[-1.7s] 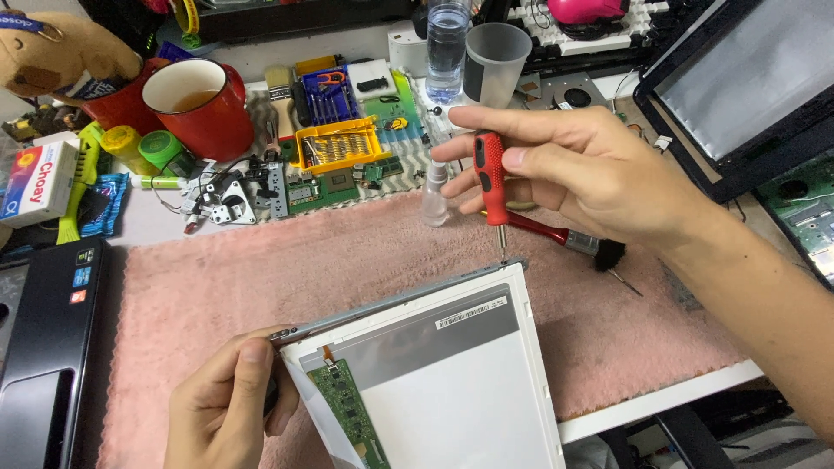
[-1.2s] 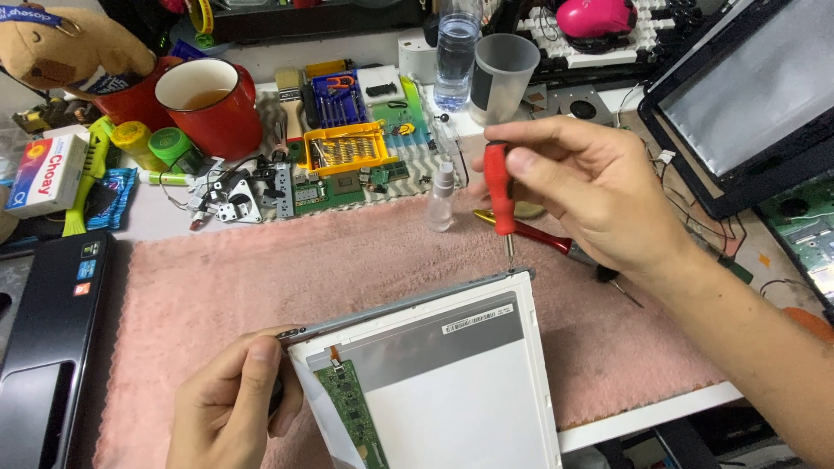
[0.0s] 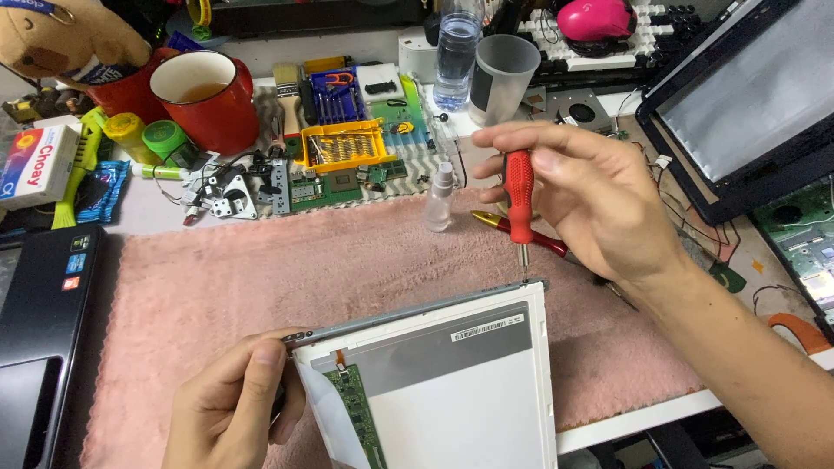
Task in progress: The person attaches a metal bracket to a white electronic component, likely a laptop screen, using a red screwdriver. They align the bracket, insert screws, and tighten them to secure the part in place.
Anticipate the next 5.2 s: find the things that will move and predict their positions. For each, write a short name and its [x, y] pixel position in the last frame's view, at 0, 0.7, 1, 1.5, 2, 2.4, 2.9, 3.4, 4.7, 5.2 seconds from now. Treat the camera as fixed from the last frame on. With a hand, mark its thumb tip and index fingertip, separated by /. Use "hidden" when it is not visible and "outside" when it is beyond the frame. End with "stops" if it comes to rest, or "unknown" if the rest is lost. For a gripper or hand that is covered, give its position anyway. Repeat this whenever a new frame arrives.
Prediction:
red screwdriver: [520, 206] [526, 209] [538, 212] [513, 217] [309, 224] [276, 253] [276, 260] [263, 267] [308, 261] [316, 263]
white laptop screen panel with metal bracket: [438, 395] [440, 397] [442, 402] [434, 422] [405, 424] [382, 433] [392, 429] [398, 420] [447, 414] [442, 427]
left hand: [273, 346]/[323, 335] [277, 344]/[329, 336] [286, 345]/[334, 345] [290, 348]/[342, 329] [273, 346]/[312, 374] [263, 346]/[290, 396] [264, 349]/[322, 334] [262, 348]/[321, 340] [306, 335]/[334, 335] [312, 340]/[334, 356]
right hand: [532, 164]/[502, 148] [543, 178]/[507, 152] [522, 193]/[529, 159] [512, 200]/[494, 163] [314, 222]/[299, 155] [274, 249]/[254, 187] [270, 270]/[256, 199] [245, 240]/[245, 208] [290, 224]/[287, 203] [276, 225]/[283, 214]

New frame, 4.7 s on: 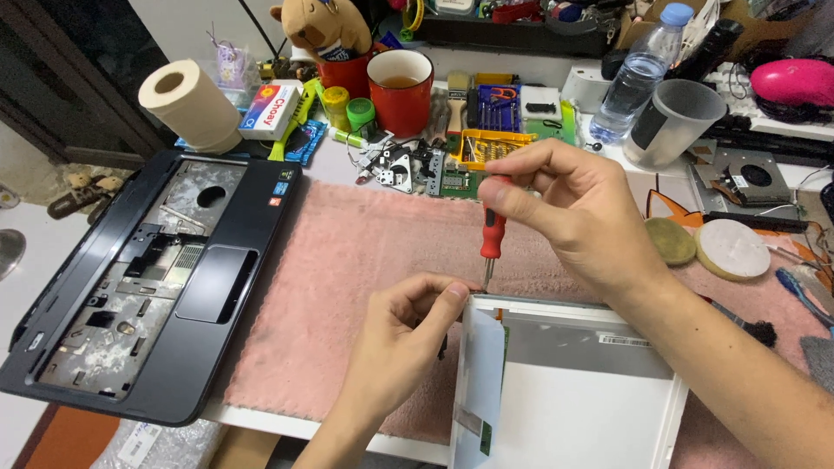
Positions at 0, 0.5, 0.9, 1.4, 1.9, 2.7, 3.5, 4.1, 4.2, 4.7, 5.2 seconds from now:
red screwdriver: [495, 224] [504, 227] [493, 230] [491, 228] [479, 229] [495, 226] [717, 220] [696, 227] [692, 227] [686, 229] [673, 232]
white laptop screen panel with metal bracket: [569, 395] [566, 402] [564, 402] [558, 396] [555, 399] [555, 398] [600, 362] [598, 364] [598, 364] [594, 364] [589, 369]
left hand: [462, 286]/[479, 296] [468, 291]/[478, 312] [467, 290]/[480, 307] [462, 290]/[482, 291] [459, 289]/[480, 291] [450, 290]/[470, 293] [667, 306]/[666, 299] [661, 307]/[663, 298] [661, 308]/[667, 297] [658, 306]/[667, 297] [656, 310]/[661, 303]
right hand: [493, 190]/[494, 174] [486, 188]/[491, 181] [482, 190]/[482, 174] [475, 192]/[476, 171] [473, 197]/[469, 170] [467, 227]/[460, 205] [711, 200]/[684, 164] [699, 205]/[663, 171] [709, 195]/[659, 168] [705, 200]/[659, 173] [693, 196]/[653, 174]

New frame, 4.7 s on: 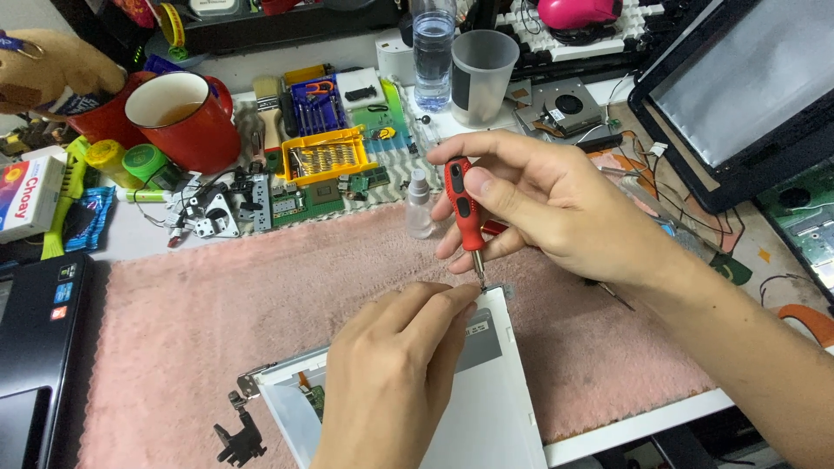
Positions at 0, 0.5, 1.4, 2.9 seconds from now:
red screwdriver: [467, 216] [462, 220] [485, 225] [497, 229]
white laptop screen panel with metal bracket: [421, 400] [421, 403] [427, 414] [430, 428]
left hand: [470, 306]/[476, 292] [471, 309]/[475, 298] [488, 312]/[490, 308] [483, 324]/[488, 319]
right hand: [467, 184]/[426, 162] [462, 179]/[426, 163] [492, 187]/[469, 172] [493, 236]/[478, 178]

